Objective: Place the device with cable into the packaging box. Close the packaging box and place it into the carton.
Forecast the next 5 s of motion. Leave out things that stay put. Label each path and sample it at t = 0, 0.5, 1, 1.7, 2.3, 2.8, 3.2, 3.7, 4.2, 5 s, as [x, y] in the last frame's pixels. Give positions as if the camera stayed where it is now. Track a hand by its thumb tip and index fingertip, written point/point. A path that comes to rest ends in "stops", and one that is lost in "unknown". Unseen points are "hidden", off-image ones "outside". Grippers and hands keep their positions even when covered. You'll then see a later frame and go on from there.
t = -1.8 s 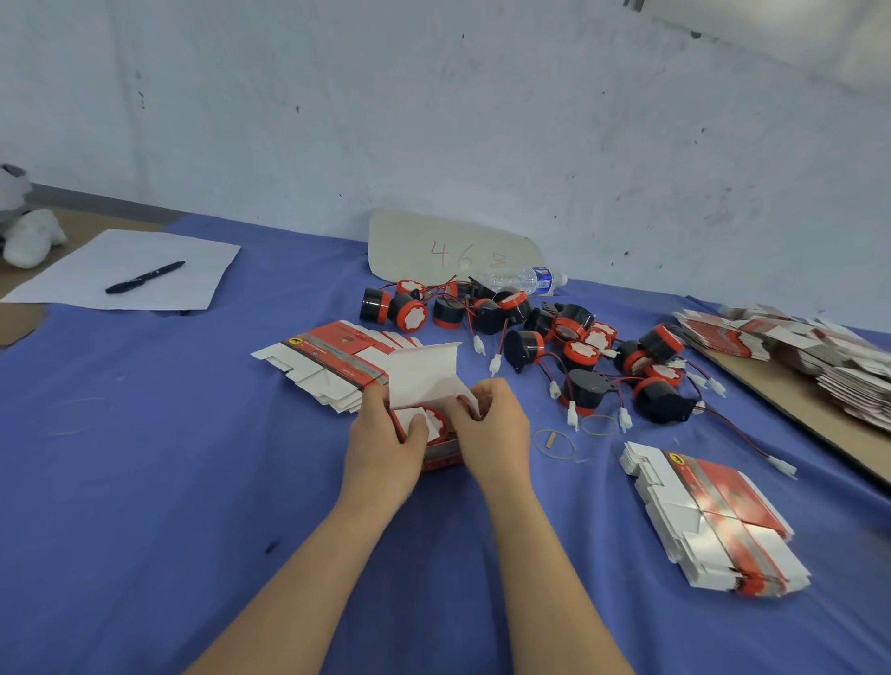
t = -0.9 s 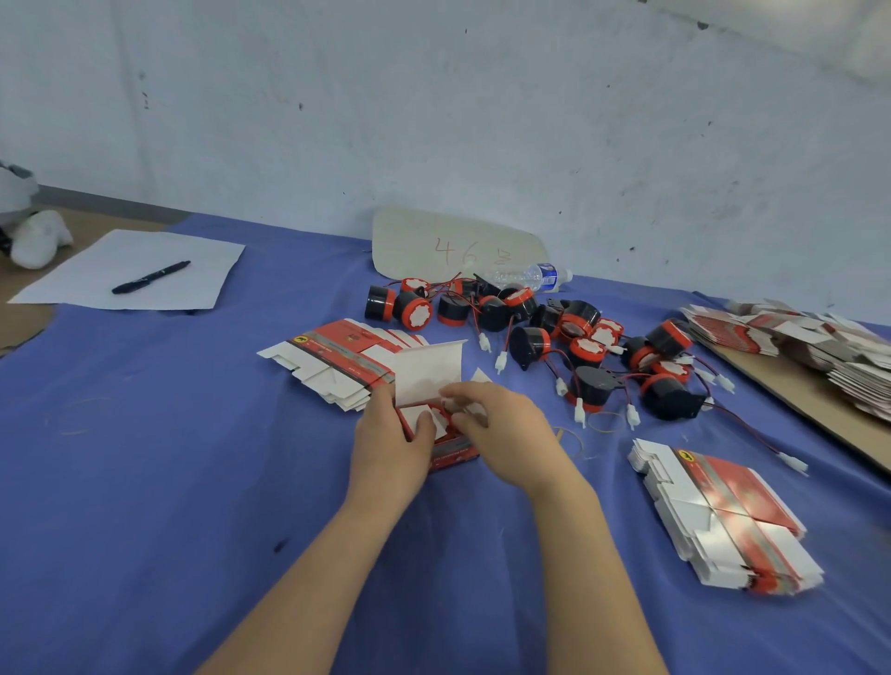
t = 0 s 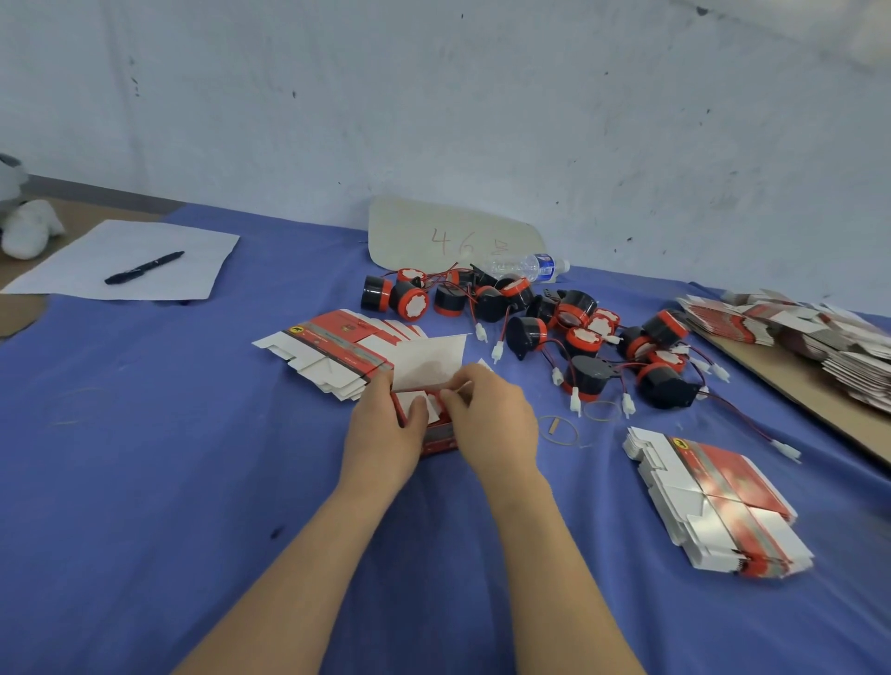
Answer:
red and white packaging box: [429, 404] [436, 410] [432, 408] [438, 412] [428, 408] [445, 417] [440, 416] [442, 416] [436, 415] [540, 347]
left hand: [417, 393]/[402, 363] [418, 395]/[403, 366] [420, 396]/[404, 366] [424, 399]/[411, 366] [406, 394]/[392, 362] [443, 407]/[444, 382] [427, 402]/[436, 384] [428, 401]/[435, 375] [434, 409]/[438, 386] [518, 330]/[497, 287]
right hand: [452, 383]/[449, 386] [443, 400]/[434, 411] [460, 382]/[456, 394] [471, 407]/[474, 374] [440, 413]/[429, 388] [460, 399]/[458, 377] [460, 390]/[449, 378] [453, 398]/[450, 376] [457, 395]/[447, 380] [569, 344]/[570, 345]

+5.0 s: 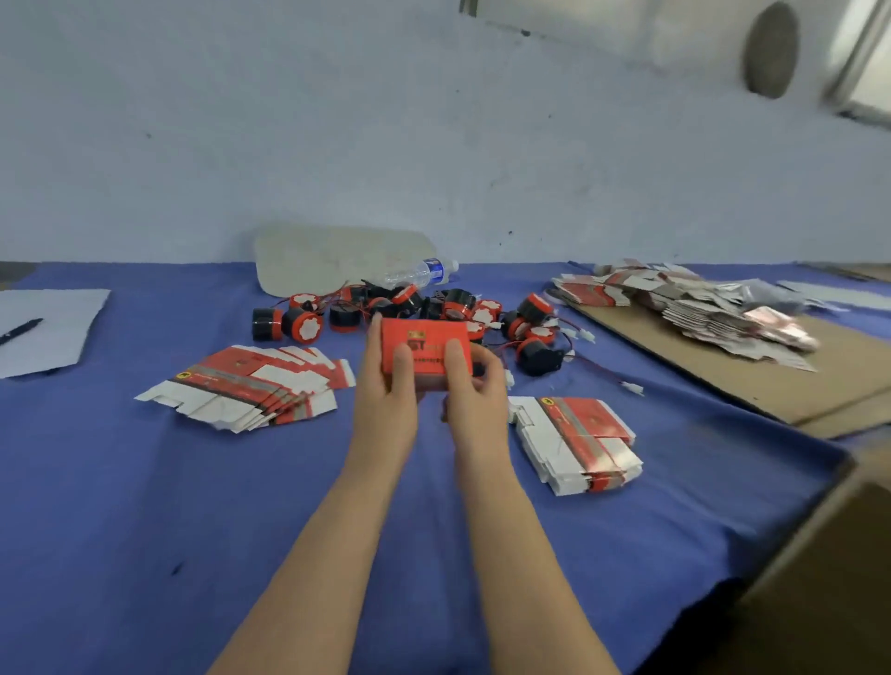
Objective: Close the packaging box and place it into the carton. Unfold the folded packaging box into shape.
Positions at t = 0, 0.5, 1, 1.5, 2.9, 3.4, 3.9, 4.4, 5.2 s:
red and white packaging box: [578, 438] [578, 438] [578, 438] [616, 433] [324, 375] [332, 399] [357, 405] [346, 405] [328, 408]
left hand: [401, 340]/[381, 306] outside [607, 403]/[581, 391] [567, 396]/[557, 393] [326, 372]/[313, 356] [280, 376]/[311, 359] [329, 386]/[316, 343] [316, 379]/[326, 358] [309, 394]/[307, 365]
right hand: [447, 344]/[452, 344] outside [694, 452]/[685, 440] [664, 435]/[668, 404] [342, 365]/[344, 330] [362, 381]/[360, 347] [386, 399]/[362, 372] [350, 373]/[344, 391] [344, 388]/[332, 377]

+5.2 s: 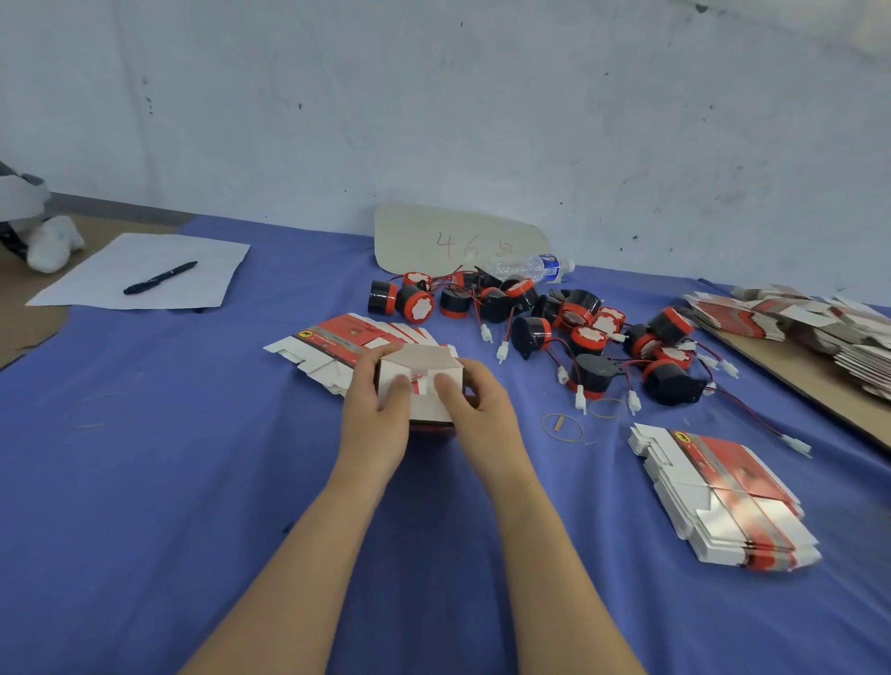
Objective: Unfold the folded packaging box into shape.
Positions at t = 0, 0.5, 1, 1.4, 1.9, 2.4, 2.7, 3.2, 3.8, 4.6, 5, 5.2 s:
red and white packaging box: [420, 390] [413, 389] [425, 397] [431, 356] [443, 371] [444, 370] [467, 399] [443, 405] [439, 388] [433, 387] [444, 395] [442, 402]
left hand: [403, 372]/[408, 340] [378, 374]/[401, 332] [398, 373]/[424, 355] [403, 338]/[402, 327] [420, 357]/[436, 367] [439, 381]/[430, 354] [439, 367]/[452, 374] [415, 345]/[429, 343] [379, 333]/[393, 340] [379, 335]/[403, 329] [434, 385]/[410, 373] [370, 378]/[375, 369]
right hand: [440, 372]/[431, 357] [427, 367]/[413, 372] [433, 392]/[426, 363] [462, 356]/[453, 346] [471, 351]/[464, 397] [456, 357]/[464, 345] [521, 330]/[473, 355] [459, 355]/[446, 400] [475, 356]/[463, 387] [489, 352]/[458, 383] [486, 375]/[490, 361] [502, 396]/[482, 389]

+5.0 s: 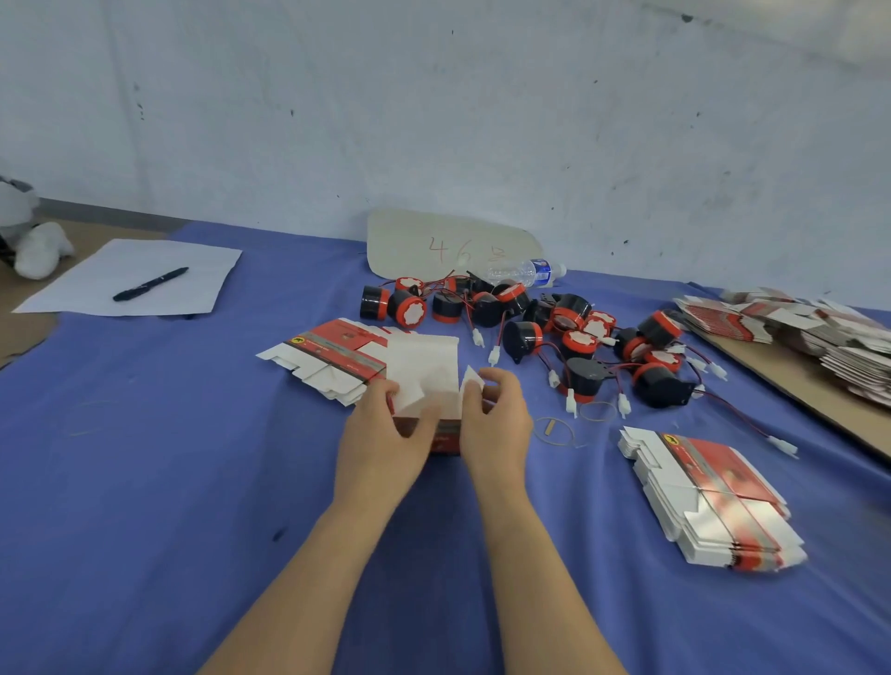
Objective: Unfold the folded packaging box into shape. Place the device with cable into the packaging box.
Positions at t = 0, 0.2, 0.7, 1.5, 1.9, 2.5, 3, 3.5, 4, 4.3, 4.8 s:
red and white packaging box: [430, 401] [429, 408] [427, 408] [440, 396] [440, 396] [440, 396] [415, 417] [416, 418] [424, 425] stops
red and black device with cable: [522, 338] [522, 338] [522, 338] [533, 359] [528, 353] [498, 314] [422, 395] [425, 400] [424, 408] [425, 409] [426, 419]
left hand: [425, 391]/[401, 379] [360, 384]/[366, 375] [358, 395]/[371, 371] [524, 372]/[529, 392] [502, 303]/[542, 344] [381, 315]/[375, 309] [379, 397]/[380, 378] [400, 374]/[373, 375] [388, 400]/[405, 395] stops
right hand: [477, 380]/[480, 366] [493, 401]/[473, 394] [482, 382]/[482, 423] [556, 351]/[543, 372] [575, 322]/[596, 376] [465, 338]/[497, 277] [407, 402]/[421, 346] [408, 414]/[428, 378] [407, 425]/[420, 382] [411, 426]/[429, 383] [408, 428]/[431, 400]

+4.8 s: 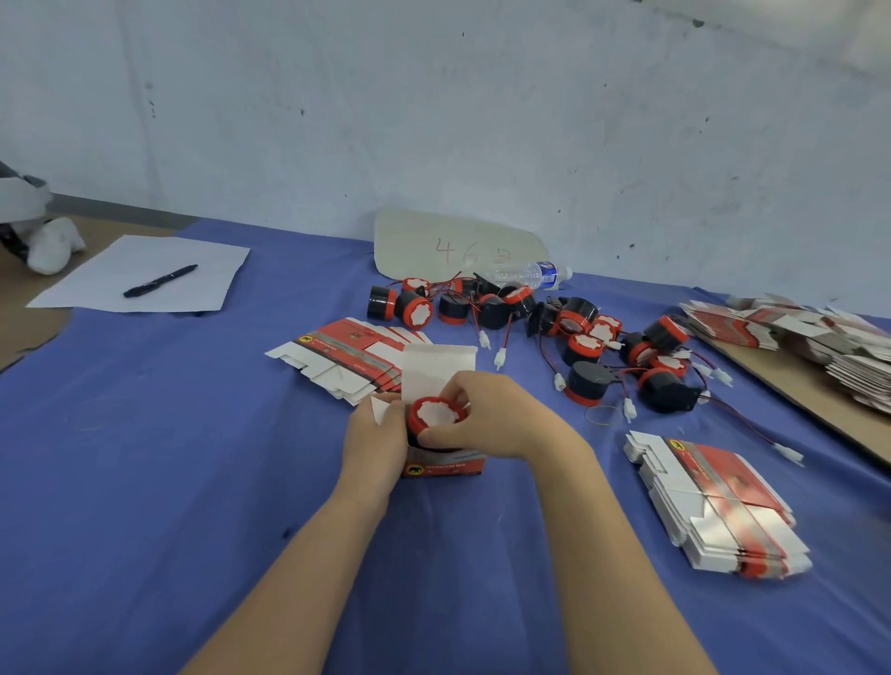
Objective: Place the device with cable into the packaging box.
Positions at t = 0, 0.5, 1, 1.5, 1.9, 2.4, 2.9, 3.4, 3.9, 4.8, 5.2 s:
left hand: [394, 403]/[415, 392] [435, 413]/[426, 395] stops
right hand: [416, 429]/[439, 402] [435, 429]/[444, 412] [476, 447]/[480, 431] [477, 436]/[460, 425] [446, 391]/[457, 413] [480, 405]/[462, 391] [498, 397]/[495, 400] [470, 394]/[456, 405] [467, 408]/[458, 398] [471, 397]/[484, 430] [452, 415]/[477, 431]

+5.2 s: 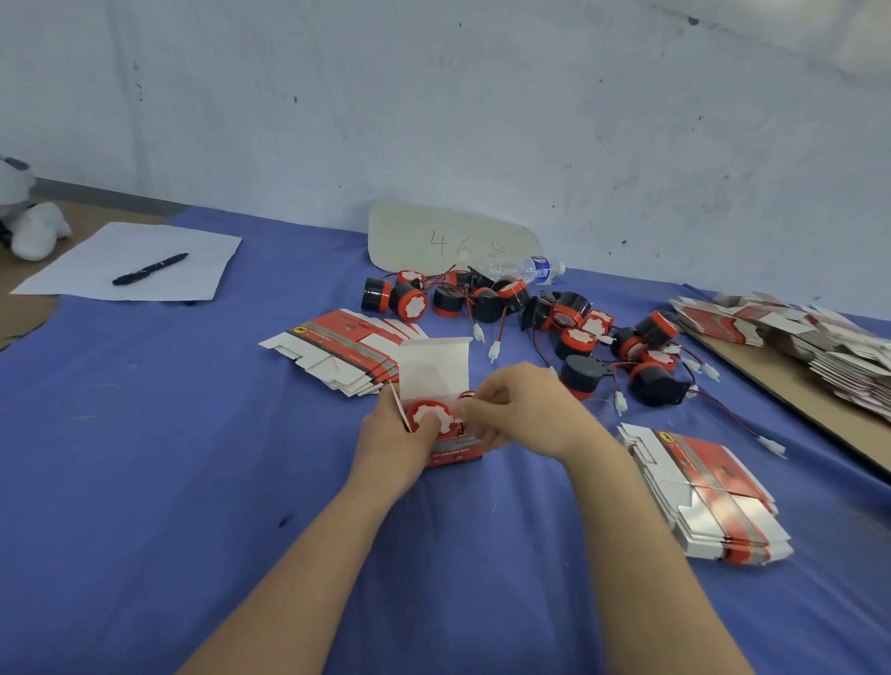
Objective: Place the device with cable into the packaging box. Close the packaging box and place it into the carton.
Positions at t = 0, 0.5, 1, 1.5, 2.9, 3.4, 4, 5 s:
left hand: [430, 407]/[418, 379] [429, 405]/[418, 379] [430, 409]/[420, 383] [431, 405]/[419, 377] [418, 402]/[391, 348] [414, 399]/[426, 390] [446, 420]/[447, 387] [441, 405]/[439, 374]
right hand: [448, 406]/[473, 423] [446, 374]/[474, 394] [477, 408]/[465, 423] [471, 401]/[455, 393] [448, 409]/[451, 390] [454, 403]/[456, 373] [453, 422]/[452, 382] [461, 397]/[464, 369]

